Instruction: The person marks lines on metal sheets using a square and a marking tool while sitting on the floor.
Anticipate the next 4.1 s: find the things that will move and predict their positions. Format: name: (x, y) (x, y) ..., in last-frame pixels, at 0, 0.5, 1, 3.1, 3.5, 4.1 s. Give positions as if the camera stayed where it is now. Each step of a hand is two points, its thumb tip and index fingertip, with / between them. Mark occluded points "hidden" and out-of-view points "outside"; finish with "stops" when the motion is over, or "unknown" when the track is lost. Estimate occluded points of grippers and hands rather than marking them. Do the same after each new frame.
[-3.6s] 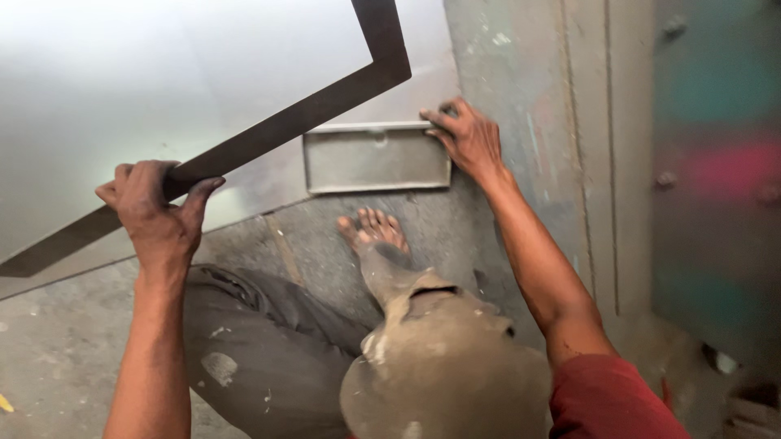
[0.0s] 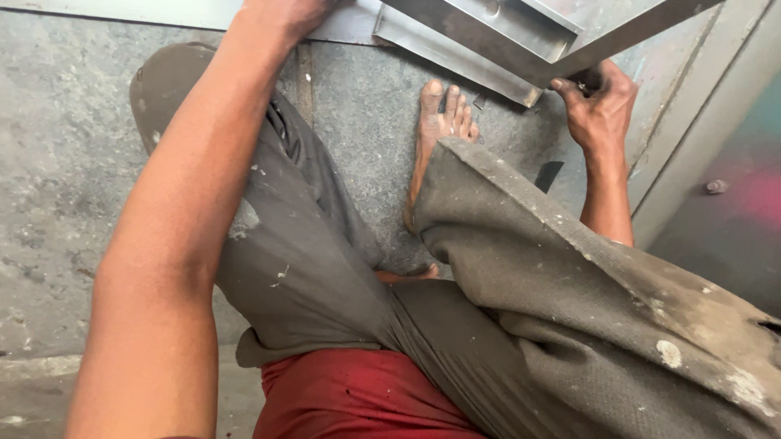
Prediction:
L-shaped steel square: (500, 51) (498, 49) (490, 46) hidden hidden outside
rectangular sheet-metal tray: (476, 39) (480, 36) (479, 31) hidden hidden (748, 88)
hammer with yellow wooden handle: hidden hidden hidden (592, 425) (580, 411) (589, 285)
right hand: (560, 82)/(570, 69) (559, 81)/(568, 68) (560, 83)/(570, 67) (575, 388)/(577, 398) (572, 404)/(579, 422) (550, 288)/(547, 291)

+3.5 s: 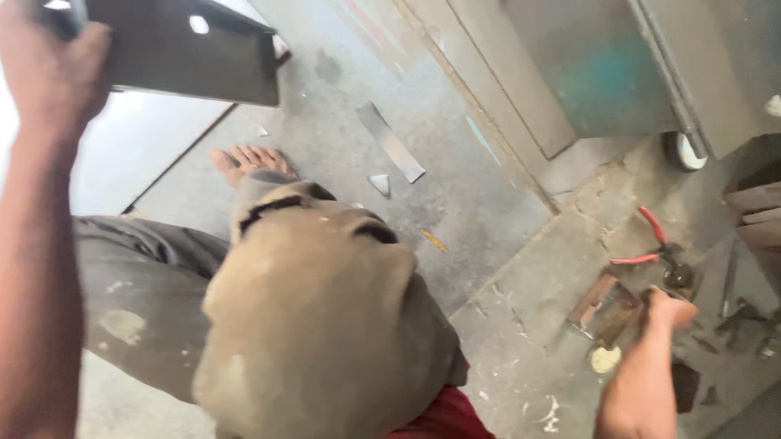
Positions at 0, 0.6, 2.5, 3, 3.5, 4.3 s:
rectangular sheet-metal tray: hidden outside hidden outside (246, 44) outside
hammer with yellow wooden handle: (674, 283) (487, 169) (327, 57) (357, 80) (349, 82) outside
right hand: (657, 283)/(686, 296) (460, 201)/(470, 203) (341, 78)/(340, 42) (368, 117)/(379, 73) (364, 127)/(372, 78) (364, 53)/outside

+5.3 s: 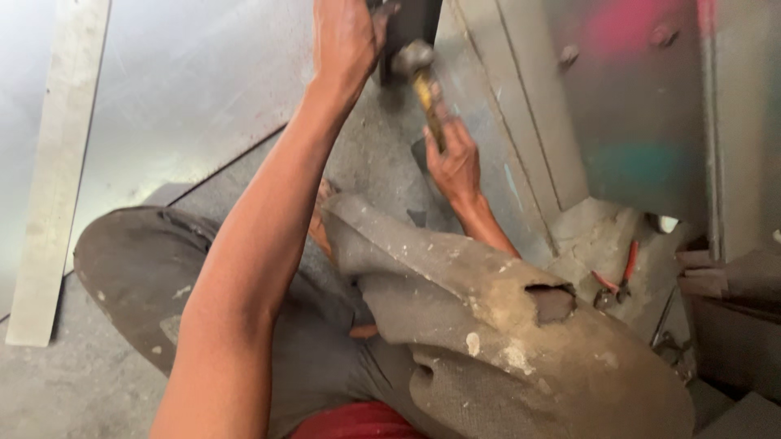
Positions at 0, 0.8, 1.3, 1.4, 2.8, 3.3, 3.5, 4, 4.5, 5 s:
L-shaped steel square: (71, 104) (71, 104) (77, 0) (75, 38) (229, 78) (213, 80) (200, 82) (214, 84) (225, 132) (230, 133)
rectangular sheet-metal tray: (409, 30) (406, 10) (282, 107) stops
hammer with yellow wooden handle: (426, 91) (468, 140) (490, 164) stops
left hand: (391, 8)/outside outside (124, 51)/(92, 34) (83, 147)/(17, 123) (111, 150)/(38, 150) (102, 135)/(40, 124) (106, 135)/(42, 127) (103, 141)/(39, 133) (129, 171)/(70, 161) (132, 167)/(78, 155)
right hand: (431, 126)/(444, 84) (460, 165)/(480, 136) (387, 108)/(390, 84) (384, 93)/(389, 69) (361, 24)/outside (356, 23)/outside (364, 19)/outside (367, 26)/outside (377, 88)/(384, 63) (388, 86)/(392, 62)

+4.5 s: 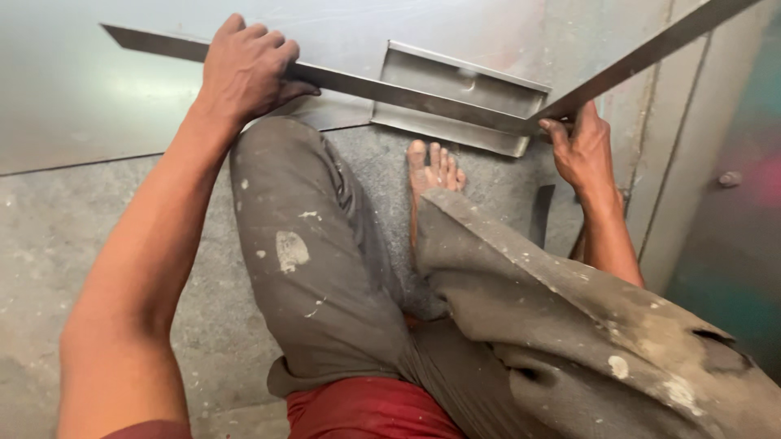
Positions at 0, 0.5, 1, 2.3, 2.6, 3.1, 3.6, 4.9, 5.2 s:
L-shaped steel square: (415, 99) (418, 102) (375, 16) outside outside (315, 16) (581, 46) (530, 54) (533, 44)
rectangular sheet-metal tray: (461, 98) (465, 100) (493, 123) (590, 406) (590, 406) hidden hidden hidden hidden
large shiny metal sheet: (146, 85) (146, 85) (146, 85) (146, 85) (146, 85) outside (361, 26) stops
left hand: (312, 93)/(278, 65) (314, 91)/(284, 63) (234, 129)/(190, 124) (218, 178)/(162, 180) (223, 179)/(170, 172) (228, 189)/(176, 179) (342, 29)/outside (353, 154)/(362, 127) (351, 157)/(360, 130)
right hand: (546, 119)/(565, 102) (556, 122)/(571, 104) (557, 146)/(568, 139) (503, 323)/(511, 314) (545, 241)/(551, 235) (528, 75)/(549, 71) outside/(756, 10) (490, 143)/(483, 118) (495, 145)/(481, 121)

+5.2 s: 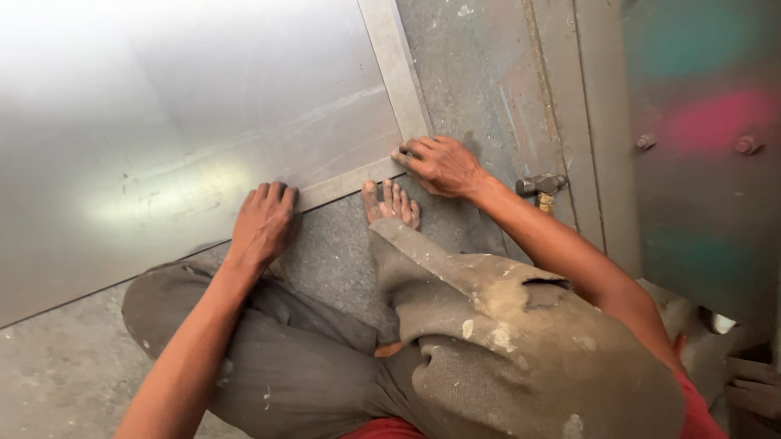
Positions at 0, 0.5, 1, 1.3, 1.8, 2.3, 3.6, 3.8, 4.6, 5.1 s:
L-shaped steel square: (402, 85) (402, 81) (403, 86) (402, 91) (405, 96) (403, 78) (397, 76) (398, 79) (401, 95) (403, 114)

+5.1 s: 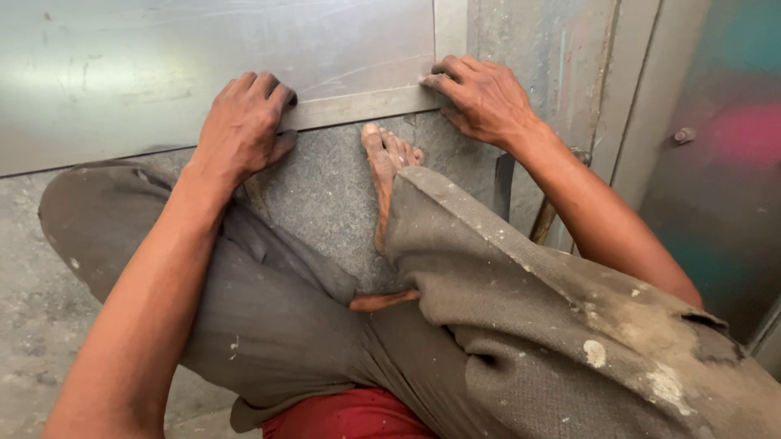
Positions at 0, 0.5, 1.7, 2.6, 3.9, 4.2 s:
L-shaped steel square: (450, 30) (452, 34) outside outside outside outside
left hand: (286, 138)/(287, 98) (289, 138)/(287, 95) (286, 148)/(295, 99) (288, 135)/(298, 94) outside outside
right hand: (447, 114)/(428, 79) (448, 113)/(429, 79) (455, 114)/(435, 81) (493, 33)/(497, 3) outside outside

